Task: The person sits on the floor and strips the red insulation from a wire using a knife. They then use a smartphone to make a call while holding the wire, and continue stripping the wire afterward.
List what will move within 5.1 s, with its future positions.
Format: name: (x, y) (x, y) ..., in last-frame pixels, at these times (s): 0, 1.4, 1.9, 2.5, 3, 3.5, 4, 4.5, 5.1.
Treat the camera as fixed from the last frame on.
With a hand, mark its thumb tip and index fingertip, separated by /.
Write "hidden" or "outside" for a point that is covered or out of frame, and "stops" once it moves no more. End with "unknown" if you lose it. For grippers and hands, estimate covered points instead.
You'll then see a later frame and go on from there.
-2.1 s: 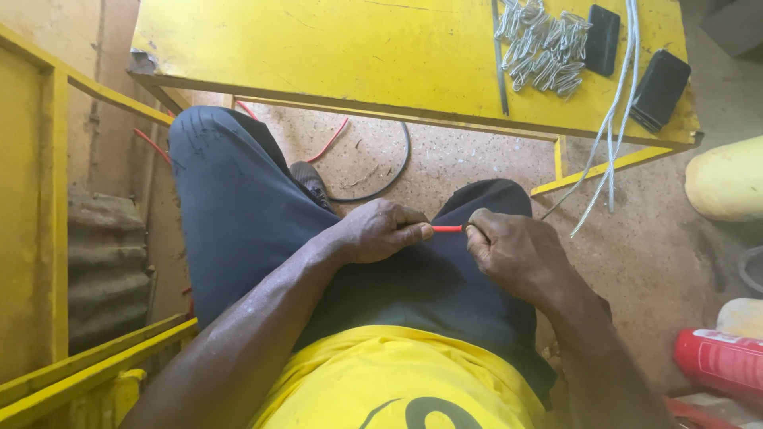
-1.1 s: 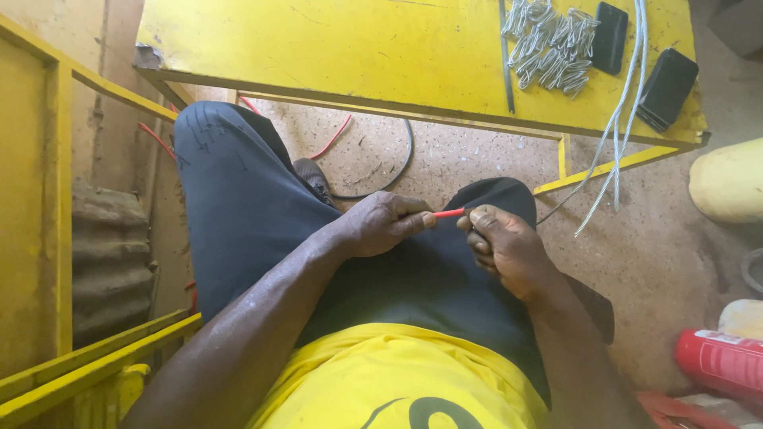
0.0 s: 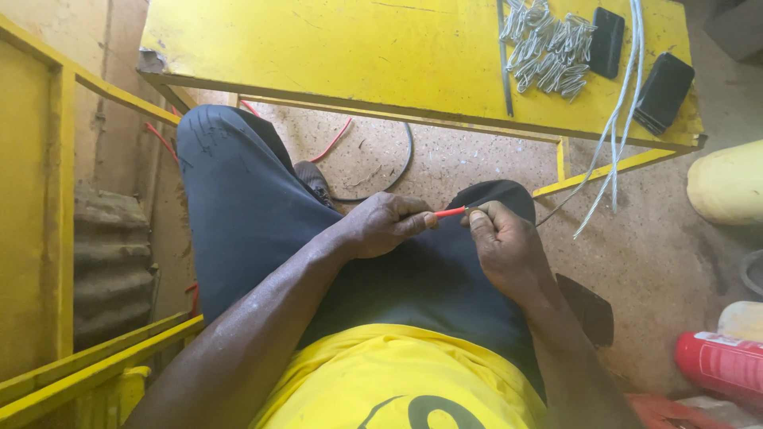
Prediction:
red insulated wire: (449, 212) (448, 211) (447, 210) (447, 220) (439, 205) (438, 215) (414, 198) (395, 193) (398, 184)
small knife: (470, 211) (468, 207) (467, 207) (471, 233) (475, 202) (464, 212) (433, 224) (407, 218) (421, 215)
left hand: (433, 214)/(437, 223) (434, 213)/(437, 220) (434, 210)/(437, 220) (427, 229)/(436, 222) (430, 212)/(432, 208) (437, 213)/(435, 213) (410, 182)/(414, 188) (400, 147)/(404, 159) (387, 143)/(391, 140)
right hand: (476, 214)/(463, 225) (465, 213)/(455, 224) (467, 210)/(455, 224) (467, 221)/(457, 234) (462, 203)/(456, 199) (447, 215)/(442, 209) (393, 235)/(399, 220) (369, 224)/(375, 216) (402, 207)/(396, 212)

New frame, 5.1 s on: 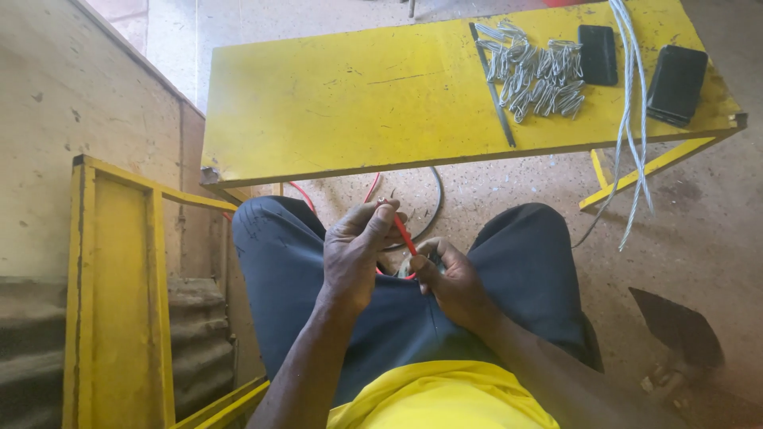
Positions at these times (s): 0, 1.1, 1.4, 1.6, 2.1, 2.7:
red insulated wire: (407, 238) (407, 209) (403, 229) (410, 222) (405, 220) (398, 213)
small knife: (435, 261) (447, 250) (451, 263) (456, 258) (451, 259) (454, 231)
left hand: (386, 207)/(392, 202) (366, 160)/(379, 177) (356, 183)/(371, 199) (358, 187)/(379, 188) (355, 169)/(377, 175) (367, 156)/(380, 156)
right hand: (414, 257)/(414, 261) (421, 257)/(424, 259) (427, 261)/(427, 265) (435, 256)/(432, 261) (426, 258)/(423, 267) (454, 234)/(445, 232)

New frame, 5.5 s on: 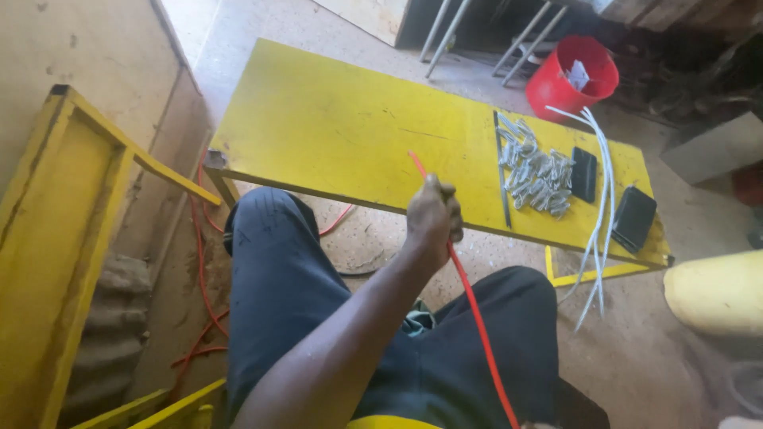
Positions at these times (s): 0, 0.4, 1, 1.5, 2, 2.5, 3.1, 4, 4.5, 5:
red insulated wire: (470, 296) (504, 269) (449, 329) (420, 302) (440, 300) (452, 301) (432, 307) (419, 288) (440, 293) (458, 307)
small knife: hidden hidden hidden (461, 350) (474, 346) (484, 339) hidden hidden hidden hidden
left hand: (424, 177)/(450, 188) (431, 55)/(441, 85) (411, 228)/(435, 223) (386, 215)/(407, 213) (418, 222)/(438, 229) (421, 220)/(443, 236) (399, 220)/(419, 237) (392, 191)/(391, 219) (417, 217)/(423, 236) (438, 247)/(463, 254)

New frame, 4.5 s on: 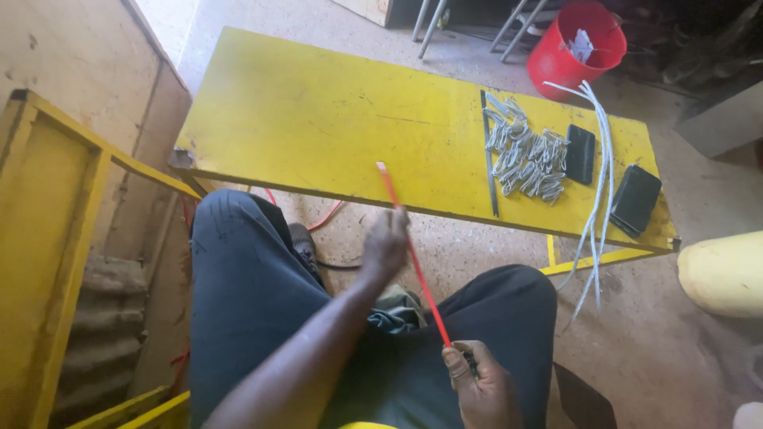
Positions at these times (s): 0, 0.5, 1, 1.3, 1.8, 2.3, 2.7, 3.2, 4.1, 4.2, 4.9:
red insulated wire: (424, 286) (443, 300) (431, 312) (416, 280) (403, 298) (392, 279) (403, 298) (428, 304) (420, 296) (420, 292) (418, 286)
small knife: hidden hidden hidden hidden hidden hidden hidden hidden (387, 151) (383, 140) (371, 133)
left hand: (398, 208)/(407, 227) (421, 238)/(447, 245) (408, 230)/(423, 249) (388, 204)/(403, 226) (371, 191)/(382, 215) (335, 170)/(355, 200) (367, 189)/(386, 218) (382, 216)/(403, 229) (386, 215)/(407, 240) (389, 213)/(415, 239) (389, 210)/(416, 234)
right hand: (448, 348)/(444, 357) (459, 336)/(449, 347) (471, 279)/(468, 285) (427, 314)/(427, 316) (442, 363)/(448, 358) (424, 351)/(421, 333) (441, 362)/(430, 360) unknown

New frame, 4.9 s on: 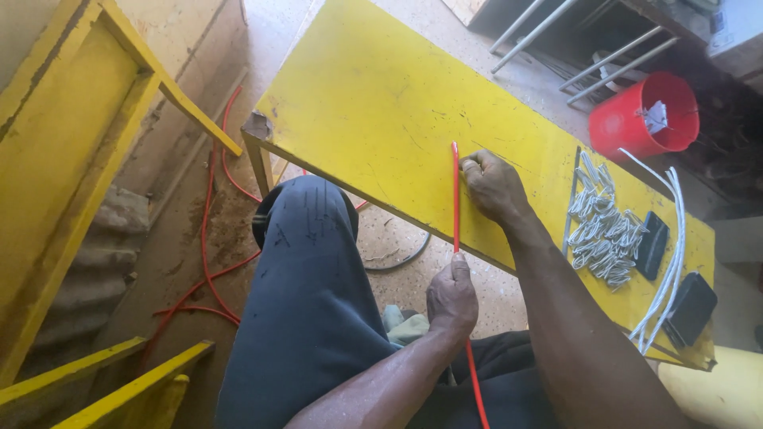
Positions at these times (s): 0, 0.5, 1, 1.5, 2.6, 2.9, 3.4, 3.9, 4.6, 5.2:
red insulated wire: (469, 348) (466, 340) (466, 337) (463, 333) (464, 335) (466, 342) (464, 340) (465, 338) (464, 345) (458, 341)
small knife: (464, 162) (462, 157) (462, 160) (461, 163) (462, 182) (464, 189) (463, 191) (464, 208) (461, 216) (458, 228)
left hand: (461, 256)/(476, 286) (450, 246)/(474, 270) (456, 239)/(473, 256) (456, 238)/(475, 259) (458, 238)/(477, 262) (457, 240)/(474, 260) (457, 238)/(478, 260) (453, 235)/(473, 258) (448, 243)/(461, 264) (448, 238)/(464, 254)
right hand: (467, 161)/(458, 165) (463, 161)/(463, 167) (464, 164)/(467, 173) (464, 169)/(463, 175) (460, 184)/(460, 190) (464, 192)/(464, 196) (460, 198)/(460, 203) (459, 216)/(460, 221) (457, 217)/(460, 226) (452, 235)/(452, 238)

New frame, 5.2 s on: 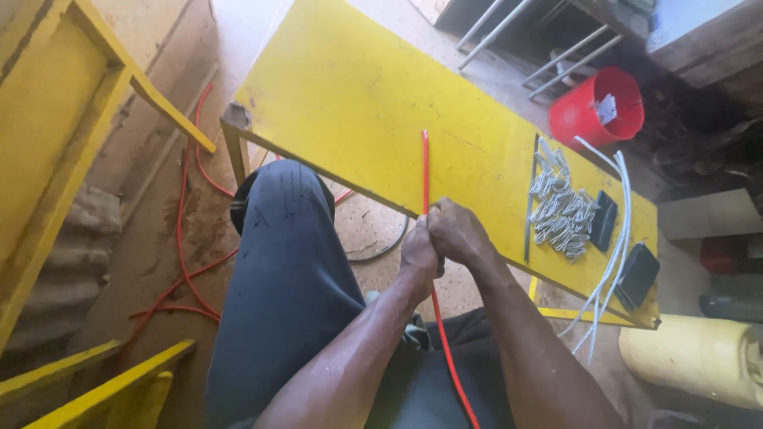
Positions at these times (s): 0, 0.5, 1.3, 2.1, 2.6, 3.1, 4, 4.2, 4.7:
red insulated wire: (438, 312) (435, 218) (418, 262) (419, 264) (417, 263) (411, 301) (431, 301) (434, 296) (439, 301)
small knife: (433, 206) (473, 239) (450, 318) (452, 322) (460, 328) hidden hidden hidden hidden
left hand: (424, 218)/(440, 232) (437, 243)/(445, 257) (397, 186)/(406, 193) (383, 165)/(397, 176) (379, 172)/(398, 179) (371, 183)/(392, 199) (402, 193)/(416, 212) (409, 196)/(422, 215) (413, 199)/(426, 219)
right hand: (428, 212)/(428, 216) (466, 236)/(462, 238) (441, 311)/(433, 318) (440, 317)/(434, 325) (447, 324)/(435, 327) (557, 300)/(540, 299) (600, 240)/(617, 246) (592, 229)/(612, 241) (588, 222)/(612, 238)

